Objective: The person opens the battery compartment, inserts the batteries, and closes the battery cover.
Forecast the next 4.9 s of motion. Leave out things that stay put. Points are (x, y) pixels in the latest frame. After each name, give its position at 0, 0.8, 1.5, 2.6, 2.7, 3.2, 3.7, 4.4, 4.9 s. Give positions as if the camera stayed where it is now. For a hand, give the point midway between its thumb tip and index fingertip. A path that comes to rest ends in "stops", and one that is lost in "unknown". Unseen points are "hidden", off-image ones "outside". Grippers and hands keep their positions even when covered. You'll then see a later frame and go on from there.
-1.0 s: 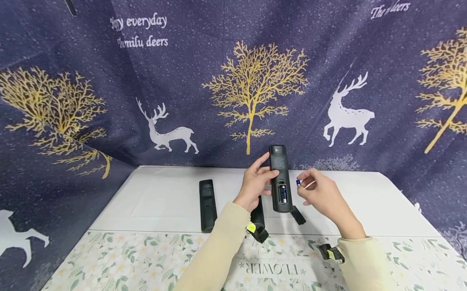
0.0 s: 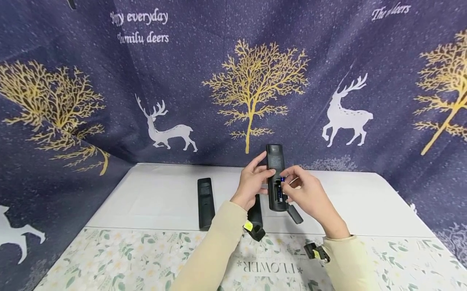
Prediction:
blue battery: (283, 180) (278, 193) (279, 195) (280, 197) (280, 198) (280, 198) (279, 197) stops
right hand: (283, 182) (277, 185) (283, 170) (285, 172) (285, 172) (286, 173) (286, 173) (295, 198) (292, 208)

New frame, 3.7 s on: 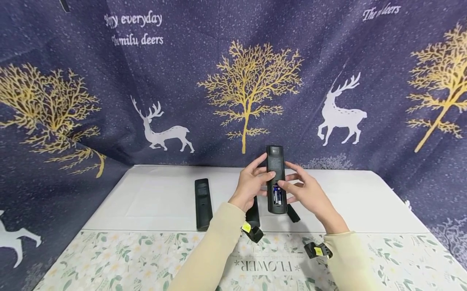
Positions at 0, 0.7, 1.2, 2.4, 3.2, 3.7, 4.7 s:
black battery cover: (293, 213) (293, 213) (293, 214) (293, 220) (294, 185) (289, 185) (280, 190)
right hand: (282, 172) (291, 197) (288, 206) (287, 215) (292, 177) (288, 176) (277, 182)

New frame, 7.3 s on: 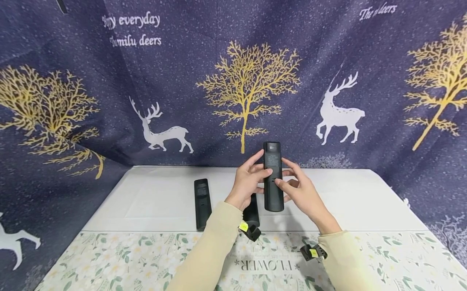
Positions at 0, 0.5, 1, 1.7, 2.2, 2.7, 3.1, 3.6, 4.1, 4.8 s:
black remote control: (273, 176) (274, 177) (273, 176) (273, 177) (277, 178) (285, 188) (292, 194) (296, 200) (295, 206) (294, 209)
black battery cover: (274, 192) (274, 193) (274, 192) (273, 193) (277, 194) (285, 205) (293, 211) (296, 216) (295, 221) (295, 224)
left hand: (267, 160) (267, 160) (266, 160) (266, 160) (270, 164) (280, 173) (287, 183) (291, 193) (293, 198) (292, 200)
right hand: (279, 169) (280, 169) (279, 170) (278, 170) (281, 171) (288, 178) (295, 185) (299, 191) (300, 197) (299, 201)

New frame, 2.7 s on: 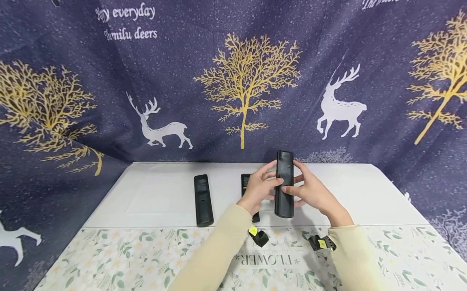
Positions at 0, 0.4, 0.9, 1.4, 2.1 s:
black remote control: (285, 184) (292, 190) (295, 196) (295, 202) (294, 205)
black battery cover: (285, 200) (292, 206) (295, 212) (295, 216) (295, 220)
left hand: (280, 169) (287, 179) (291, 189) (293, 194) (292, 196)
right hand: (288, 173) (294, 180) (299, 187) (300, 192) (298, 197)

